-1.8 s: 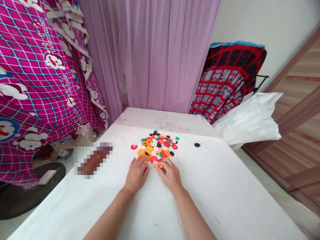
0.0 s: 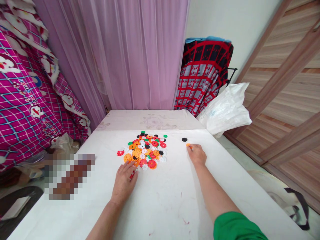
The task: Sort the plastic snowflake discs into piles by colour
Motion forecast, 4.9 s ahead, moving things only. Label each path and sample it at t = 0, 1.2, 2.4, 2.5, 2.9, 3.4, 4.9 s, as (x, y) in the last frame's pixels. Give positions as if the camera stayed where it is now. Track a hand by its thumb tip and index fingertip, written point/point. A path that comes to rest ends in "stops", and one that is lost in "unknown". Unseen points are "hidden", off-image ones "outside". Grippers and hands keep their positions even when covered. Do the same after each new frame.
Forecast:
right hand: (189, 147)/(189, 147) (184, 147)/(185, 144) (189, 147)/(191, 144) (187, 149)/(187, 145) (159, 157)/(156, 155) (160, 157)/(157, 154) (184, 155)/(186, 149)

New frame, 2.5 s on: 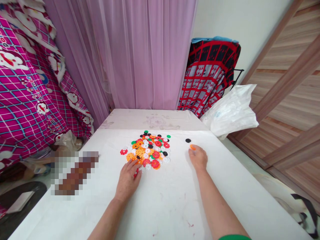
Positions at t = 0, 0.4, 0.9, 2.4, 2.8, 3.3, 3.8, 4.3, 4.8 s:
orange snowflake disc: hidden hidden hidden (188, 155) (198, 146) (194, 146) stops
right hand: (191, 150)/(191, 146) (162, 157)/(160, 155) (164, 158)/(161, 154) (188, 156)/(190, 150) (194, 147)/(201, 142) (193, 147)/(199, 141) (193, 146)/(197, 142) (162, 162)/(158, 157) (166, 156)/(164, 150)

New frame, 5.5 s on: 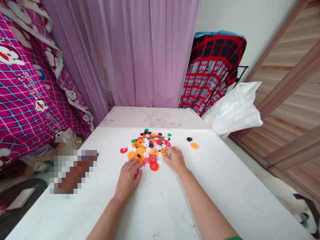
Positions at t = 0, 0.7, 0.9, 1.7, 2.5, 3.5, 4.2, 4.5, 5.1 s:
orange snowflake disc: (164, 153) (176, 145) (195, 144) (195, 144) (195, 145) (195, 145) hidden hidden hidden
orange snowflake disc: hidden hidden (154, 152) (154, 152) (154, 152) (181, 144) (195, 144) stops
right hand: (165, 156)/(164, 149) (175, 148)/(179, 140) (192, 145)/(200, 141) (192, 144)/(199, 140) (161, 155)/(156, 153) (180, 147)/(183, 138) (194, 145)/(203, 139) (193, 145)/(200, 139) (192, 145)/(199, 139)

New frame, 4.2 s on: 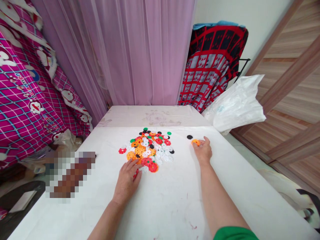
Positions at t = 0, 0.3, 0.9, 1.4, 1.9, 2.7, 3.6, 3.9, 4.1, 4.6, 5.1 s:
orange snowflake disc: hidden hidden hidden hidden (152, 153) (169, 147) (196, 142) stops
left hand: (139, 171)/(142, 166) (139, 171)/(142, 166) (139, 171)/(143, 165) (139, 171)/(143, 166) (140, 171)/(143, 166) (139, 171)/(143, 166) (139, 171)/(142, 166) (139, 171)/(142, 166) (139, 171)/(143, 166) (146, 176)/(149, 165) (146, 175)/(149, 168)
right hand: (194, 143)/(203, 137) (193, 143)/(201, 137) (193, 143)/(200, 137) (179, 148)/(177, 145) (154, 157)/(153, 150) (170, 149)/(170, 140) (196, 143)/(203, 137) (195, 143)/(202, 137) (197, 144)/(200, 139) (154, 156)/(152, 150) (159, 155)/(158, 141)

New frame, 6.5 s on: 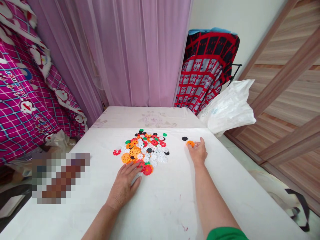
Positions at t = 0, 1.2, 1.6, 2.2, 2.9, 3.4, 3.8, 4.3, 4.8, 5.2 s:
orange snowflake disc: (151, 169) hidden hidden (151, 174) (191, 149) (192, 143) (190, 143) stops
red snowflake disc: (147, 170) (149, 174) (147, 174) (142, 179) stops
left hand: (139, 177)/(143, 169) (134, 172)/(135, 174) (129, 173)/(135, 169) (137, 178)/(140, 172) (136, 177)/(140, 171) (136, 177)/(139, 171) (136, 177)/(139, 171) (136, 177)/(139, 171) (137, 177)/(140, 171) (128, 173)/(133, 172)
right hand: (189, 143)/(199, 137) (151, 161)/(149, 164) (151, 169)/(149, 171) (154, 177)/(148, 170) (189, 149)/(197, 143) (190, 143)/(199, 137) (188, 143)/(195, 137) (188, 144)/(192, 138) (190, 144)/(193, 139) (144, 166)/(139, 161)

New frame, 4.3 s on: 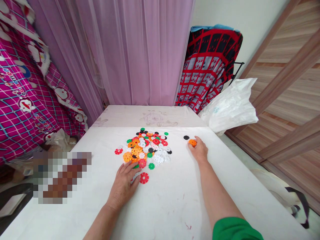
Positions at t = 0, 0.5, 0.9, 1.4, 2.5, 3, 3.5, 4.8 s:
orange snowflake disc: hidden hidden hidden hidden hidden (147, 168) (155, 159) (192, 142)
orange snowflake disc: hidden hidden hidden (120, 171) (119, 167) (127, 157) stops
left hand: (138, 176)/(141, 170) (139, 176)/(142, 170) (131, 172)/(135, 171) (115, 175)/(119, 165) (119, 163)/(121, 163) (121, 164)/(124, 159) (145, 185)/(136, 162) (143, 180)/(141, 165)
right hand: (189, 143)/(194, 137) (192, 143)/(195, 138) (146, 165)/(141, 160) (146, 172)/(141, 168) (153, 168)/(149, 168) (153, 167)/(152, 162) (156, 161)/(157, 154) (164, 150)/(161, 147)

